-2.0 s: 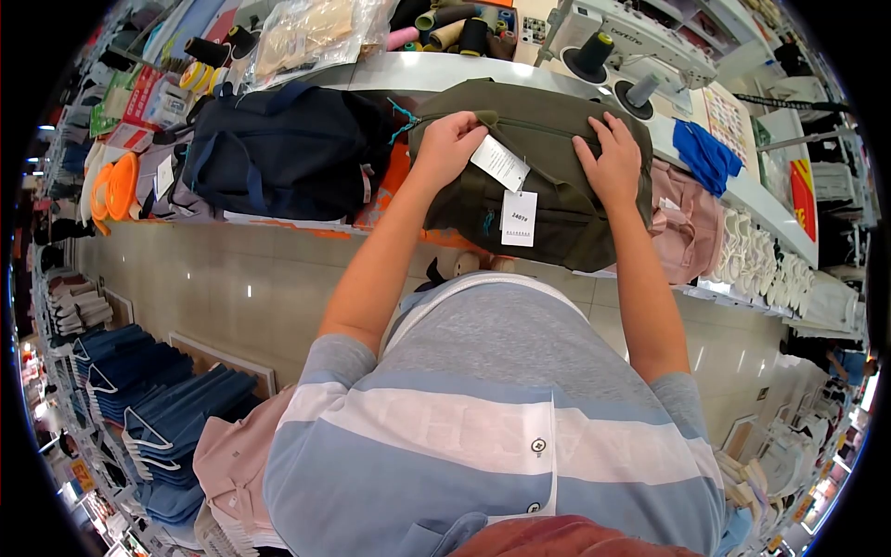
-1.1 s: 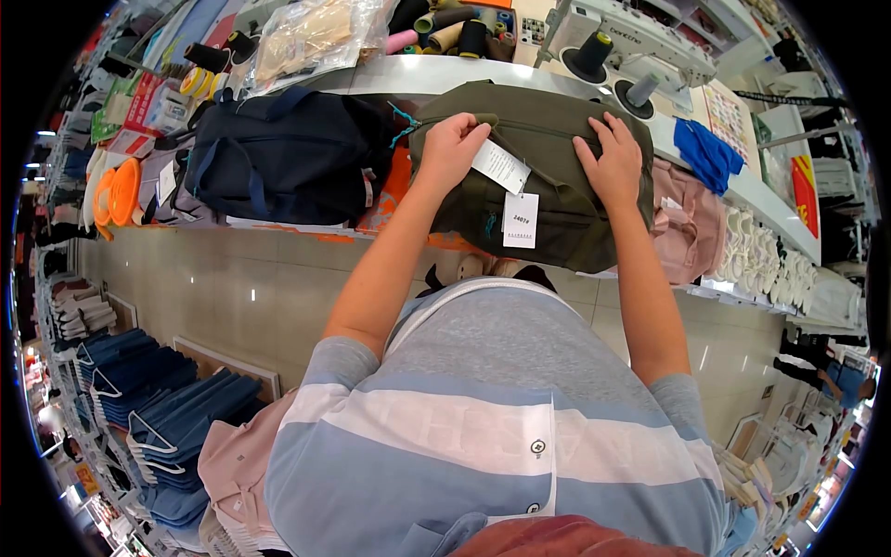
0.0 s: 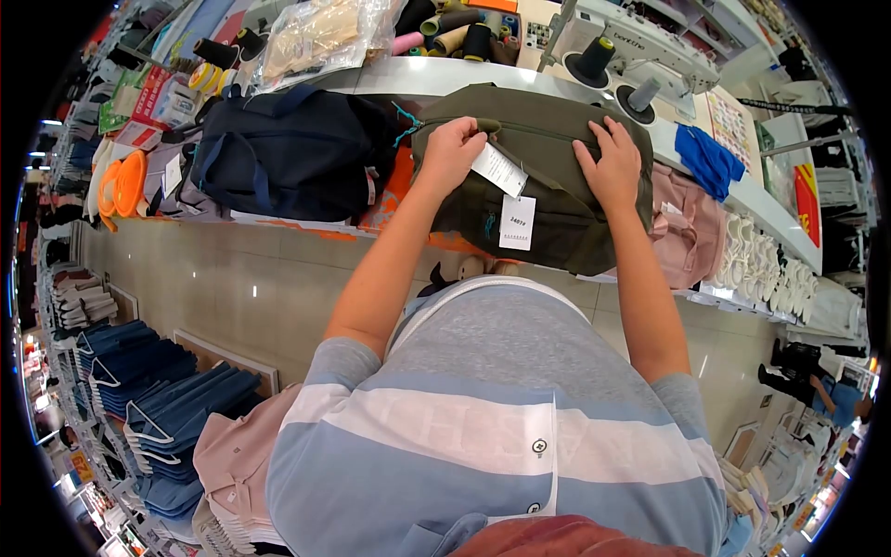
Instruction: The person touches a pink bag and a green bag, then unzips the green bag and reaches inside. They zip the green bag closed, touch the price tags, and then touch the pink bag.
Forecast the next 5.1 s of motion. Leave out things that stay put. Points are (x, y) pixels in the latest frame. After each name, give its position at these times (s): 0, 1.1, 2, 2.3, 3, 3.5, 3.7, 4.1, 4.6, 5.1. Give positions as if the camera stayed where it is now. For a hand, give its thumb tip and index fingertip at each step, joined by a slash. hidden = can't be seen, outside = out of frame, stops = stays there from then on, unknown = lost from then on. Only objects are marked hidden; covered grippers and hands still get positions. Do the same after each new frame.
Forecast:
left hand: (484, 137)/(490, 135) (484, 132)/(484, 138) (493, 124)/(493, 137) (497, 121)/(485, 134) (504, 136)/(495, 113) (493, 148)/(494, 124) (469, 181)/(470, 169) (494, 228)/(477, 228) (496, 226)/(488, 226) (554, 245)/(546, 244)
right hand: (578, 144)/(593, 124) (577, 144)/(593, 124) (578, 143)/(593, 123) (578, 144)/(593, 124) (582, 150)/(583, 137) (560, 154)/(580, 142) stops

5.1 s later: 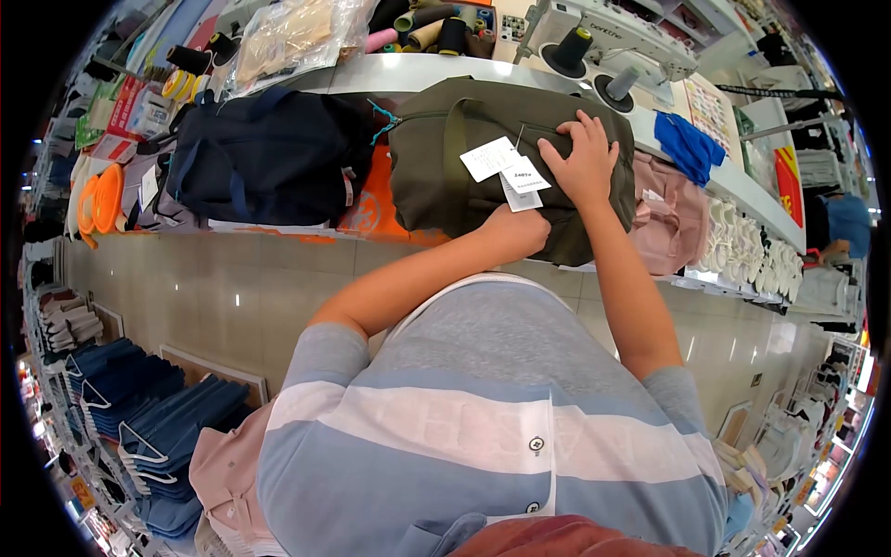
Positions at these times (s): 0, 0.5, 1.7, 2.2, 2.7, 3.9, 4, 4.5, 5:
left hand: (537, 238)/(529, 237) (558, 241)/(553, 238) (499, 254)/(506, 243) (514, 243)/(515, 242) (546, 244)/(535, 235) (542, 233)/(547, 225) (537, 232)/(540, 227) (463, 220)/(462, 219) (456, 213)/(448, 211)

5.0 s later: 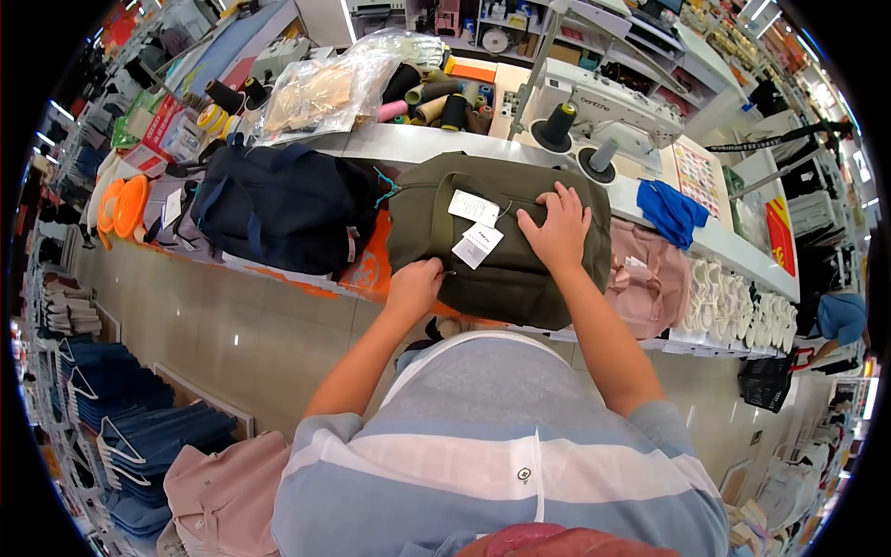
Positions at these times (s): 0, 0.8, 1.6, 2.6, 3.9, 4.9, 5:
left hand: (443, 276)/(436, 274) (483, 207)/(490, 180) (480, 200)/(488, 179) (571, 196)/(563, 175) (593, 221)/(598, 200) unknown
right hand: (522, 216)/(542, 204) (522, 216)/(542, 205) (563, 205)/(563, 205) (588, 309)/(587, 302) (642, 293)/(644, 292) (605, 275)/(603, 270) (603, 275)/(602, 267)

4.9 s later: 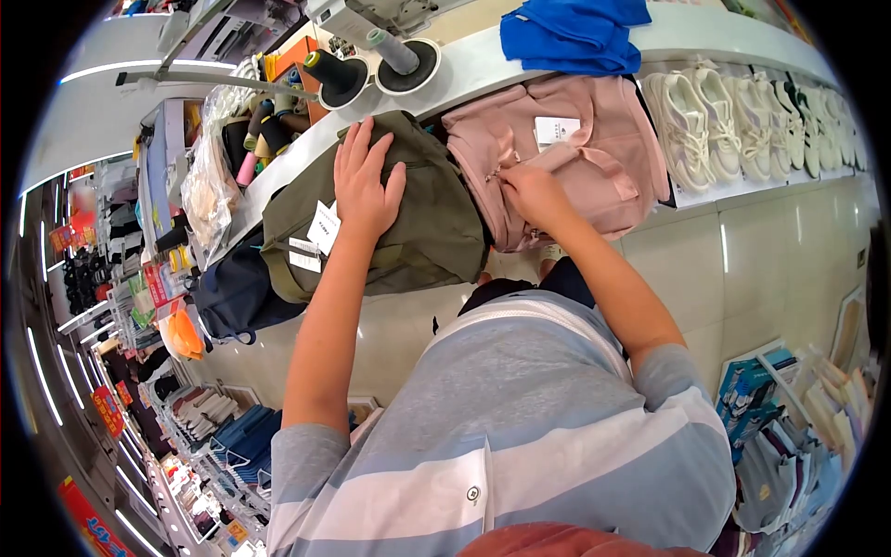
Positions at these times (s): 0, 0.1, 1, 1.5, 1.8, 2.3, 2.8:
right hand: (504, 186)/(501, 178) (504, 185)/(501, 173) (501, 168)/(499, 170) (520, 163)/(519, 162) (543, 157)/(550, 149) (561, 161)/(566, 150) (561, 161)/(565, 149)

